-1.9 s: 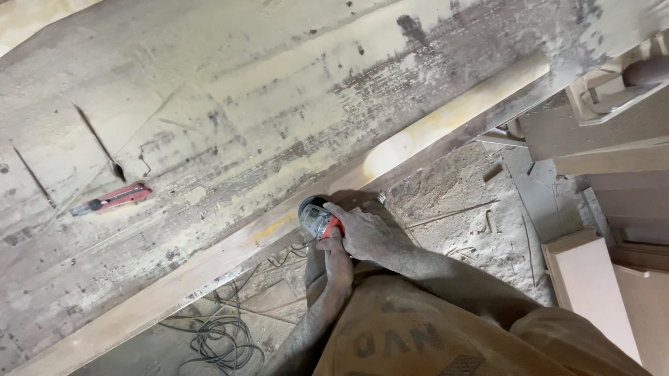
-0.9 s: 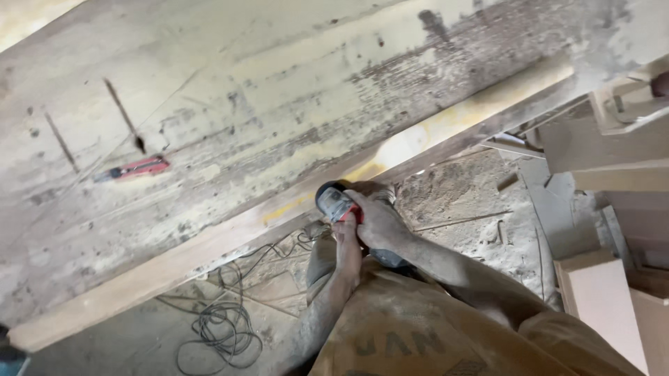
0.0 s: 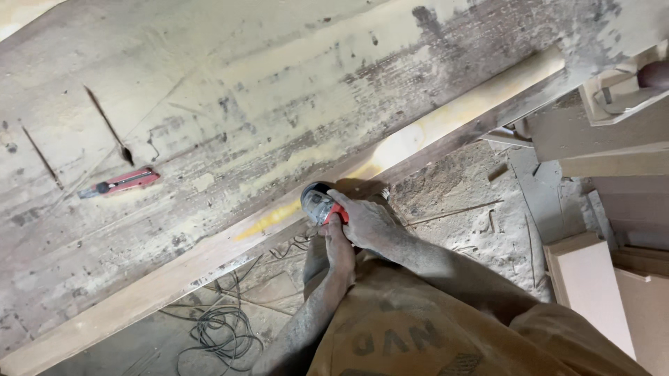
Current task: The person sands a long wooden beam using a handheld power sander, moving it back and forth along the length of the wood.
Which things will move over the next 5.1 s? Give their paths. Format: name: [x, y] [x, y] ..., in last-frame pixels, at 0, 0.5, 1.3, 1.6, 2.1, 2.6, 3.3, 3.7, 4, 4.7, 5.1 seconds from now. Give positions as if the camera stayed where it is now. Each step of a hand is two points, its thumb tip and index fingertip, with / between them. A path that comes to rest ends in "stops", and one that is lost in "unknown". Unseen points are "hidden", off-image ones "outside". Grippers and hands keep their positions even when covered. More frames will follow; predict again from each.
red and grey power sander: [329, 211] [397, 173] [257, 243] [314, 212] [386, 172] [350, 200] [292, 216] [351, 187] [387, 161] [290, 235] [275, 249]
left hand: [334, 216]/[337, 221] [416, 170]/[400, 187] [266, 233]/[276, 236] [316, 215]/[325, 222] [396, 171]/[394, 185] [359, 204]/[353, 212] [296, 218]/[299, 224] [361, 187]/[355, 203] [403, 158]/[388, 174] [297, 229]/[303, 236] [281, 248]/[291, 253]
right hand: [339, 222]/[329, 191] [397, 185]/[399, 165] [271, 254]/[254, 226] [322, 223]/[313, 194] [389, 180]/[391, 164] [361, 216]/[351, 181] [304, 228]/[292, 199] [357, 199]/[354, 170] [393, 172]/[393, 148] [305, 249]/[289, 216] [290, 262]/[275, 229]

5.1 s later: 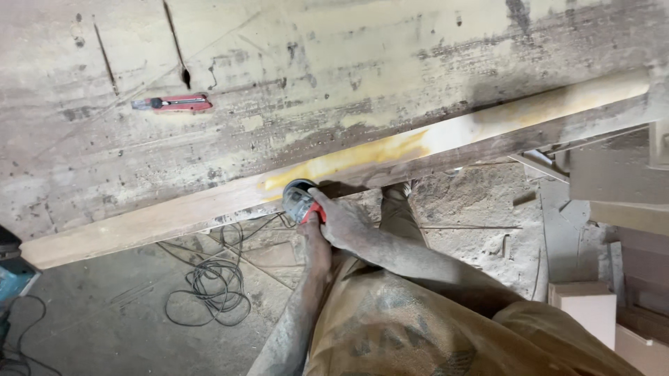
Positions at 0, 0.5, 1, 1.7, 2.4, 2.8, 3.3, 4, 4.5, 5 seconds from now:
red and grey power sander: [308, 208] [396, 190] [451, 171] [327, 199] [414, 181] [440, 173] [358, 195] [430, 176] [486, 163] [321, 195]
left hand: [318, 207]/[321, 217] [409, 192]/[390, 206] [463, 176]/[441, 185] [337, 193]/[343, 205] [432, 180]/[412, 196] [452, 174]/[443, 185] [373, 190]/[366, 207] [445, 180]/[429, 198] [505, 168]/[488, 188] [344, 177]/[344, 194]
right hand: [320, 224]/[312, 189] [401, 205]/[407, 171] [441, 180]/[454, 158] [336, 216]/[332, 182] [415, 195]/[423, 167] [433, 180]/[443, 161] [364, 214]/[364, 182] [430, 189]/[445, 161] [473, 166]/[486, 151] [330, 218]/[325, 183]

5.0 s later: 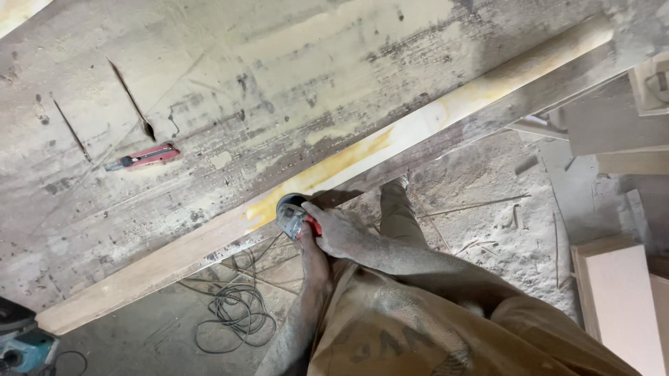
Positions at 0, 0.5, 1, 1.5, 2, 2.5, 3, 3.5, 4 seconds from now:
red and grey power sander: [302, 220] [364, 192] [404, 169] [438, 155] [304, 210] [364, 181] [414, 156] [400, 166] [304, 196]
left hand: [313, 204]/[323, 215] [373, 189]/[367, 206] [423, 163]/[415, 186] [470, 155]/[439, 162] [305, 198]/[321, 205] [375, 178]/[369, 194] [432, 153]/[420, 169] [397, 167]/[392, 183] [307, 191]/[318, 202]
right hand: [318, 239]/[307, 205] [373, 206]/[371, 173] [407, 182]/[412, 158] [425, 162]/[439, 144] [317, 227]/[308, 194] [369, 196]/[371, 166] [413, 167]/[418, 152] [391, 172]/[394, 167] [318, 213]/[310, 181]

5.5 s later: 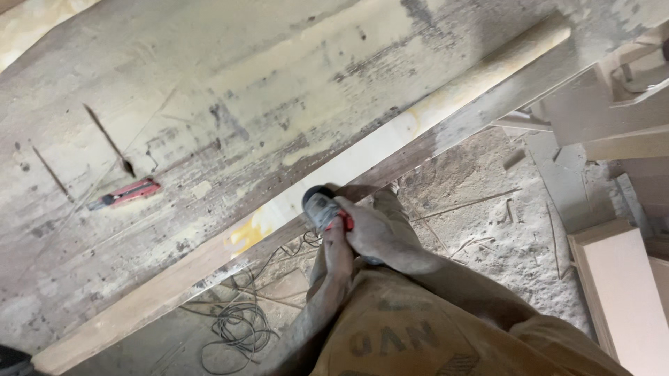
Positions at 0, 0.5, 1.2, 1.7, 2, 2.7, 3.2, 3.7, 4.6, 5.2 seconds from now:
red and grey power sander: [332, 216] [339, 215] [432, 162] [352, 211] [396, 181] [390, 187] [384, 195] [409, 177] [435, 162] [410, 161]
left hand: [339, 215]/[350, 227] [346, 217]/[346, 228] [460, 160]/[451, 184] [360, 205]/[360, 218] [409, 184]/[403, 201] [396, 190]/[402, 206] [395, 196]/[396, 209] [397, 198]/[405, 213] [440, 165]/[425, 177] [429, 159]/[419, 181]
right hand: [342, 231]/[335, 197] [349, 231]/[345, 197] [429, 169]/[433, 149] [364, 225]/[358, 191] [395, 199]/[401, 168] [397, 201]/[394, 169] [390, 205]/[392, 180] [406, 187]/[409, 159] [421, 167]/[436, 144] [410, 176]/[414, 149]

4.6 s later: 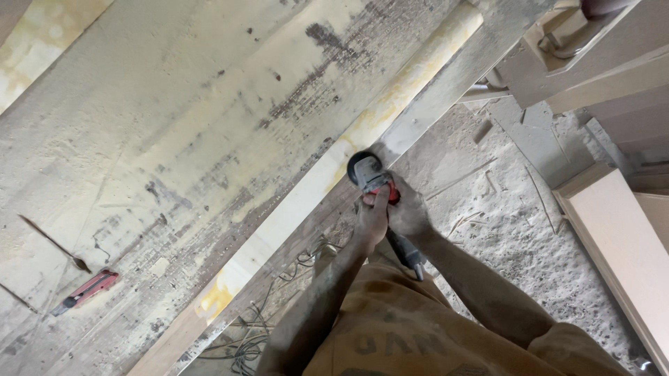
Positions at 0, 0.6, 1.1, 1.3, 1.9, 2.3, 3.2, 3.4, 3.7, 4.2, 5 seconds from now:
red and grey power sander: [377, 184] [353, 189] [370, 179] [327, 219] [353, 177] [372, 166] [362, 179] [371, 167] [371, 169] [361, 182] [367, 197]
left hand: [383, 187]/[377, 196] [369, 186]/[369, 203] [384, 177]/[387, 194] [331, 219]/[350, 229] [364, 175]/[366, 192] [386, 164]/[388, 176] [377, 173]/[370, 187] [388, 164]/[373, 179] [387, 168]/[381, 179] [380, 185]/[383, 204] [385, 199]/[395, 218]
right hand: [363, 195]/[373, 169] [356, 205]/[356, 175] [363, 189]/[367, 164] [333, 232]/[330, 203] [354, 189]/[355, 167] [365, 174]/[369, 152] [357, 187]/[358, 165] [364, 175]/[368, 155] [368, 182]/[372, 156] [358, 195]/[358, 171] [363, 210]/[365, 188]

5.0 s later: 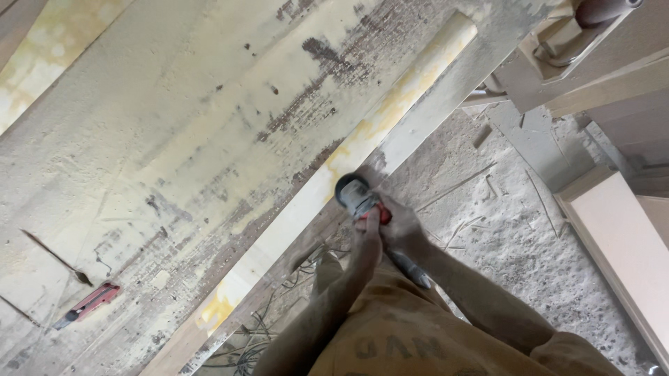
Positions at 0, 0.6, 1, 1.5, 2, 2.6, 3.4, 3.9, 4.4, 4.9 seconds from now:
red and grey power sander: [366, 207] [385, 190] [288, 270] [329, 223] [360, 198] [299, 244] [306, 252] [331, 207] [310, 238] [346, 187]
left hand: [384, 209]/[395, 228] [398, 192]/[380, 196] [287, 275]/[304, 269] [333, 225]/[339, 238] [372, 200]/[376, 208] [303, 238]/[315, 243] [314, 252]/[326, 257] [338, 209]/[355, 224] [319, 235]/[332, 246] [360, 185]/[357, 192]
right hand: [362, 220]/[364, 197] [372, 201]/[379, 179] [301, 283]/[288, 248] [336, 239]/[332, 209] [354, 213]/[355, 195] [312, 256]/[301, 223] [320, 265]/[308, 232] [337, 222]/[336, 198] [324, 254]/[312, 225] [345, 202]/[346, 184]

